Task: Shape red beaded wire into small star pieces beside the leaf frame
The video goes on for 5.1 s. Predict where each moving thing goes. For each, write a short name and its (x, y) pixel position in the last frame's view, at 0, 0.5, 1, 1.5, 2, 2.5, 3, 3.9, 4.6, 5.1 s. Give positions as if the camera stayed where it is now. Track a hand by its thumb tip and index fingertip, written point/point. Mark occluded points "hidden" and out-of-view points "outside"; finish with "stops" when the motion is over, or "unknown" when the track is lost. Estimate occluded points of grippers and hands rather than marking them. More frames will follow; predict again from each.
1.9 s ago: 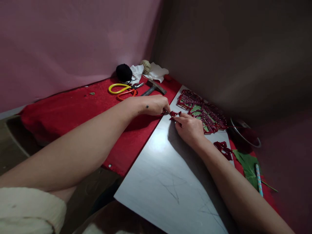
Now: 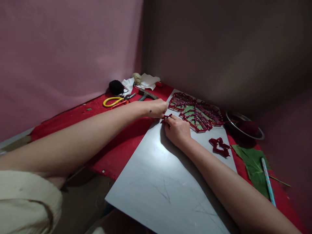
right hand: (167, 123)/(165, 123) (168, 120)/(164, 122) (168, 122)/(165, 124) (168, 125)/(165, 125) (162, 121)/(159, 122) (168, 123)/(163, 123) (168, 124)/(164, 125) (168, 125)/(163, 125) (168, 119)/(166, 119) (166, 116)/(165, 118)

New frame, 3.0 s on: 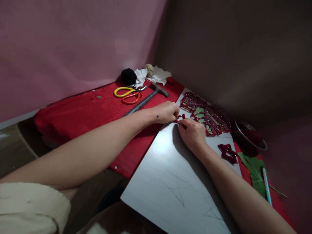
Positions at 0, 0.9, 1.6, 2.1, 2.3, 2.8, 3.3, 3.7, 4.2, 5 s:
right hand: (182, 124)/(176, 124) (181, 125)/(175, 124) (183, 119)/(179, 118) (180, 116)/(177, 117) (178, 119)/(175, 119) (179, 123)/(174, 123) (178, 124)/(174, 124) (177, 125)/(174, 126) (179, 126)/(173, 124) (184, 127)/(180, 128)

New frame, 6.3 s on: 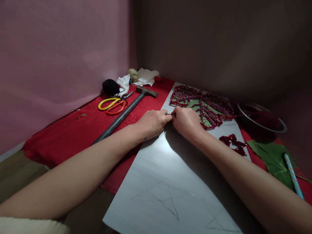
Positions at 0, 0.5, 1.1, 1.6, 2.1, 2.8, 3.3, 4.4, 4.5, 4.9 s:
left hand: (165, 122)/(167, 123) (160, 119)/(165, 117) (163, 119)/(164, 120) (166, 120)/(165, 122) (165, 121)/(164, 123) (163, 122)/(162, 124) (163, 122)/(163, 124) (166, 124)/(162, 128) (169, 124)/(163, 127) (163, 122)/(164, 122)
right hand: (176, 116)/(174, 117) (174, 124)/(171, 125) (173, 125)/(170, 125) (173, 126)/(170, 126) (173, 126)/(170, 127) (175, 126)/(170, 127) (175, 125)/(169, 126) (174, 126)/(170, 126) (175, 125)/(170, 125) (175, 125)/(169, 123)

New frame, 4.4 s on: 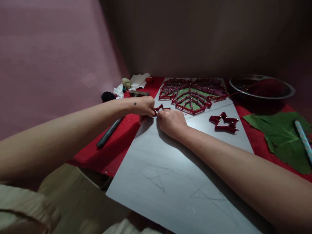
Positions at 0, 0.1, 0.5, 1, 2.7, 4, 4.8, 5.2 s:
left hand: (153, 117)/(150, 121) (155, 117)/(150, 120) (151, 116)/(152, 116) (148, 118)/(154, 116) (151, 115)/(152, 117) (156, 112)/(158, 112) (159, 112)/(160, 114) (161, 112)/(160, 113)
right hand: (161, 117)/(159, 118) (161, 117)/(159, 118) (161, 116)/(158, 116) (158, 118)/(154, 116) (159, 119)/(155, 118) (162, 116)/(161, 110) (167, 116)/(165, 117) (165, 111)/(166, 113)

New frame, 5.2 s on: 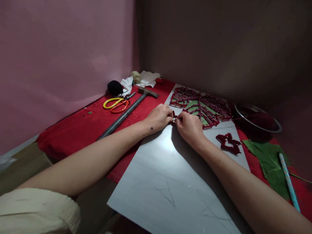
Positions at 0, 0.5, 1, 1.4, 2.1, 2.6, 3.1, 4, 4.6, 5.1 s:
right hand: (178, 119)/(177, 120) (178, 128)/(175, 128) (180, 126)/(175, 126) (182, 126)/(179, 127) (182, 129)/(185, 132) (213, 110)/(218, 123) (186, 124)/(180, 117) (186, 118)/(182, 119) (180, 122)/(175, 123) (181, 124)/(175, 123)

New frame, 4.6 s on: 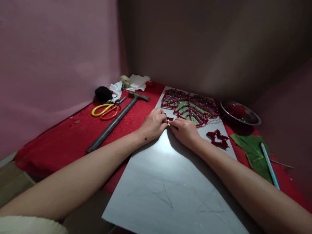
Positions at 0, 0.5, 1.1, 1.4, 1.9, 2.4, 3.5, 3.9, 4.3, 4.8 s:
left hand: (165, 122)/(165, 125) (168, 122)/(169, 122) (169, 123)/(173, 121) (170, 124)/(172, 123) (167, 123)/(169, 117) (170, 123)/(173, 120) (170, 125)/(172, 122) (170, 125)/(172, 123) (170, 125)/(172, 122) (169, 125)/(173, 120)
right hand: (172, 124)/(167, 125) (173, 125)/(168, 125) (181, 119)/(177, 119) (178, 116)/(176, 117) (174, 121)/(173, 123) (175, 121)/(172, 123) (175, 122)/(174, 125) (176, 123)/(173, 125) stops

